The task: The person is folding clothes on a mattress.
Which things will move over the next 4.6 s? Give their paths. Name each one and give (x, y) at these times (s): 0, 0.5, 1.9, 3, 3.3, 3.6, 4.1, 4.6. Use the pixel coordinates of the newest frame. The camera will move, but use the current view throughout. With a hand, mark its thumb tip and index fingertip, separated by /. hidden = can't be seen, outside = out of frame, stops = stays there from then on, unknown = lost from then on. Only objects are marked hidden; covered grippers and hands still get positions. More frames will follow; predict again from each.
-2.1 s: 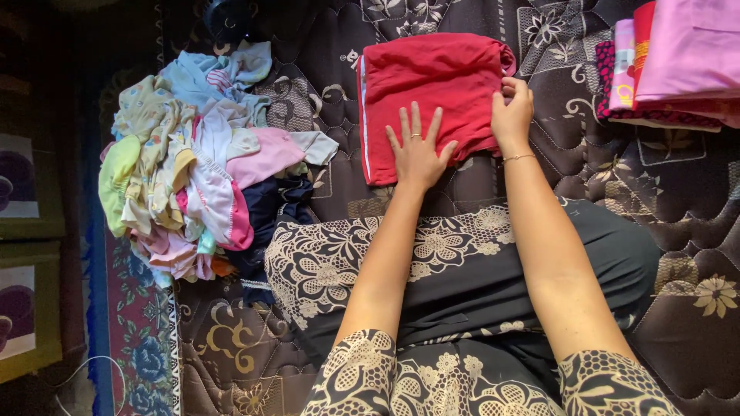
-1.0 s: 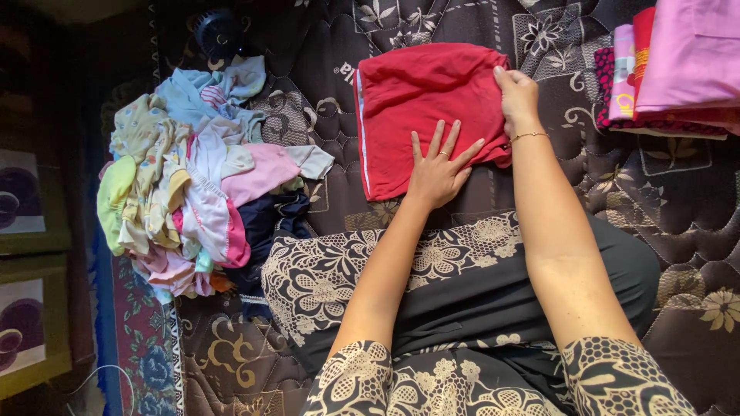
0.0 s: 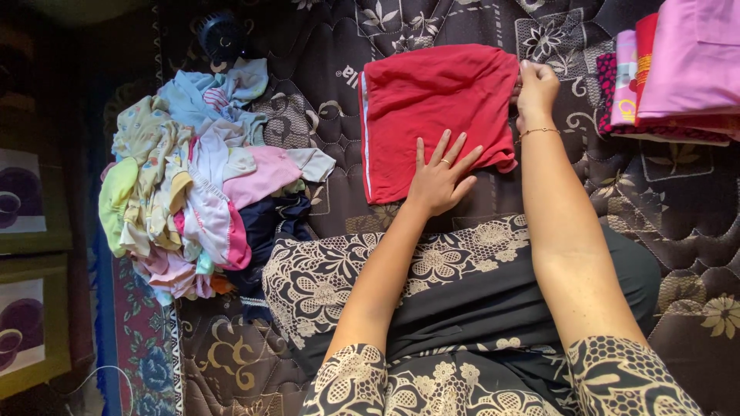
left hand: (474, 178)/(480, 146) (446, 133)/(436, 101) (438, 134)/(431, 108) (429, 147)/(402, 121) (440, 144)/(426, 113) (451, 141)/(445, 111) (446, 141)/(424, 112) (433, 143)/(404, 118)
right hand: (524, 60)/(519, 67) (457, 97)/(450, 81) (442, 129)/(446, 94) (454, 134)/(485, 97) (455, 131)/(468, 97) (454, 141)/(454, 110) (455, 137)/(475, 101) (460, 129)/(488, 96)

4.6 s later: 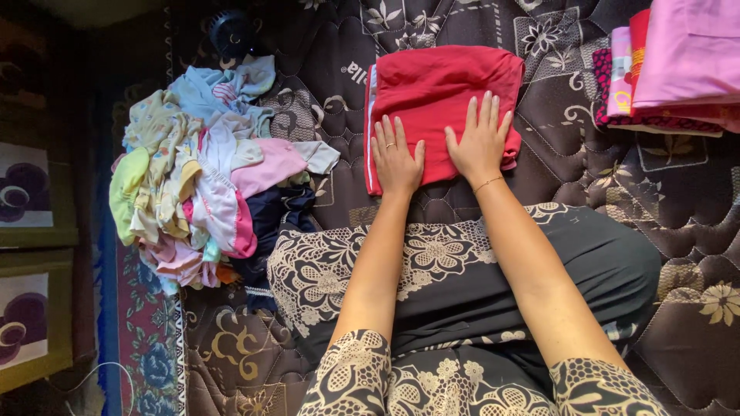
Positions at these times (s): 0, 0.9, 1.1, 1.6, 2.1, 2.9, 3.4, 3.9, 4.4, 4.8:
left hand: (423, 141)/(394, 116) (417, 60)/(401, 31) (400, 67)/(402, 29) (406, 62)/(417, 24) (401, 94)/(407, 72) (404, 135)/(403, 115) (405, 142)/(402, 124) (399, 133)/(390, 115) (391, 126)/(383, 110) (378, 106)/(375, 94)
right hand: (449, 127)/(477, 94) (478, 38)/(491, 10) (482, 42)/(490, 15) (471, 62)/(469, 51) (471, 93)/(475, 78) (462, 122)/(477, 104) (462, 124)/(481, 109) (473, 114)/(482, 108) (483, 117)/(487, 106) (490, 100)/(496, 96)

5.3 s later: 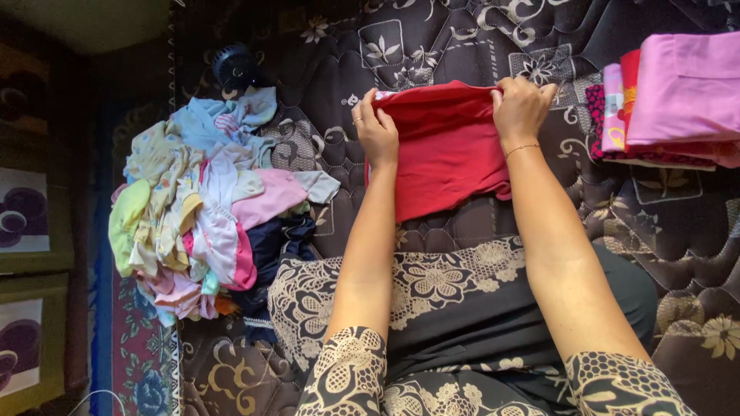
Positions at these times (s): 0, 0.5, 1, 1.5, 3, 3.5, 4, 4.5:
left hand: (379, 110)/(370, 90) (389, 88)/(369, 60) (417, 99)/(417, 83) (430, 111)/(419, 85) (430, 178)/(409, 150) (434, 192)/(418, 161) (430, 194)/(409, 166) (438, 184)/(429, 155)
right hand: (494, 91)/(501, 89) (486, 58)/(494, 53) (442, 82)/(442, 72) (431, 107)/(428, 82) (438, 168)/(457, 129) (443, 182)/(464, 145) (452, 181)/(495, 147) (445, 179)/(454, 146)

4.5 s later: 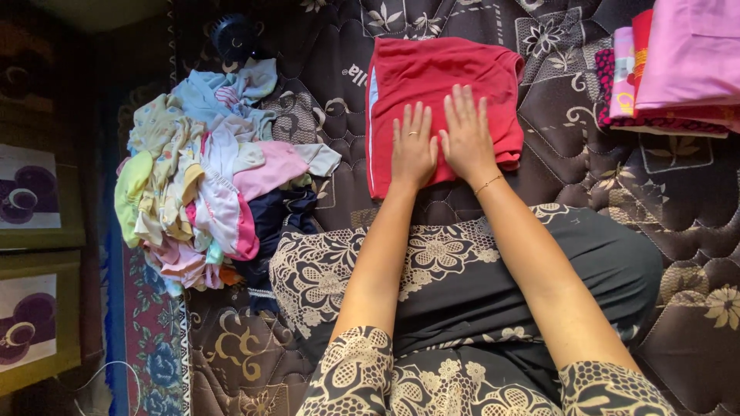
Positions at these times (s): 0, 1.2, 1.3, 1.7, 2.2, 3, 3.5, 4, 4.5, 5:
red garment with floral trim: (444, 114) (444, 114) (444, 114) (444, 114) (444, 114) (444, 114) (444, 114) (439, 101) stops
left hand: (435, 138)/(425, 107) (419, 116)/(395, 88) (417, 119)/(392, 92) (417, 124)/(390, 100) (447, 126)/(425, 99) (426, 150)/(409, 118) (435, 186)/(420, 135) (403, 171)/(416, 146) (391, 164)/(393, 166) (383, 154)/(389, 148)
right hand: (441, 131)/(450, 95) (442, 134)/(449, 100) (442, 135)/(449, 100) (443, 133)/(451, 99) (445, 127)/(452, 98) (432, 154)/(445, 111) (430, 176)/(435, 125) (455, 155)/(442, 129) (462, 153)/(447, 139) (465, 137)/(458, 128)

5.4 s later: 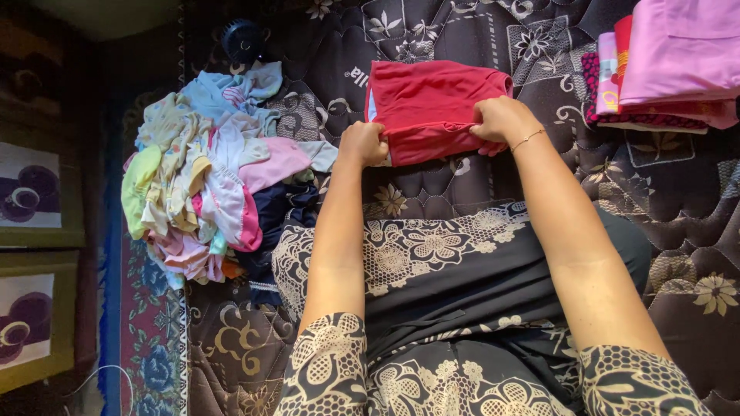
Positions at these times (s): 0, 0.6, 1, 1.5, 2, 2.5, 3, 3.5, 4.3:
left hand: (381, 141)/(383, 137) (372, 134)/(374, 118) (367, 136)/(370, 119) (366, 131)/(368, 116) (391, 125)/(392, 118) (434, 142)/(434, 131) (436, 148)/(428, 120) (433, 146)/(413, 114) (422, 140)/(386, 116)
right hand: (472, 132)/(478, 121) (477, 127)/(496, 114) (499, 122)/(495, 120) (502, 120)/(509, 114) (489, 95)/(497, 90) (441, 140)/(439, 130) (440, 153)/(449, 114) (440, 149)/(457, 106) (474, 119)/(509, 87)

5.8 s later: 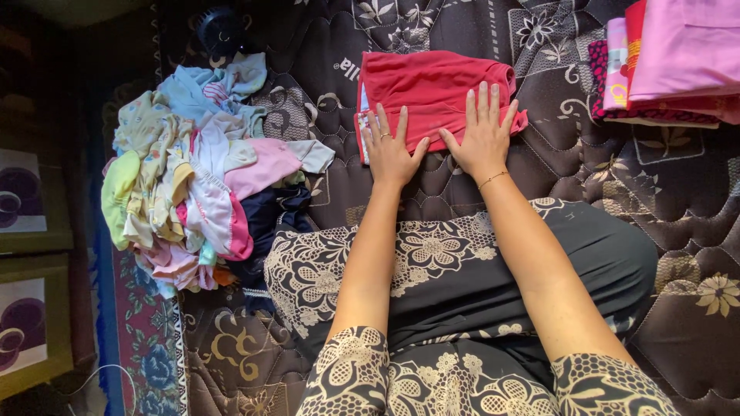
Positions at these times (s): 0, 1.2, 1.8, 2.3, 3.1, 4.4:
red garment with floral trim: (437, 103) (437, 103) (437, 103) (437, 103) (431, 86) (429, 107)
left hand: (427, 139)/(403, 105) (431, 136)/(422, 104) (427, 130)/(411, 99) (406, 98)/(380, 71) (377, 53)/(352, 21) (364, 112)/(363, 101)
right hand: (440, 129)/(473, 88) (431, 137)/(432, 106) (438, 126)/(458, 85) (464, 71)/(480, 49) (469, 42)/(477, 36) (487, 79)/(483, 68)

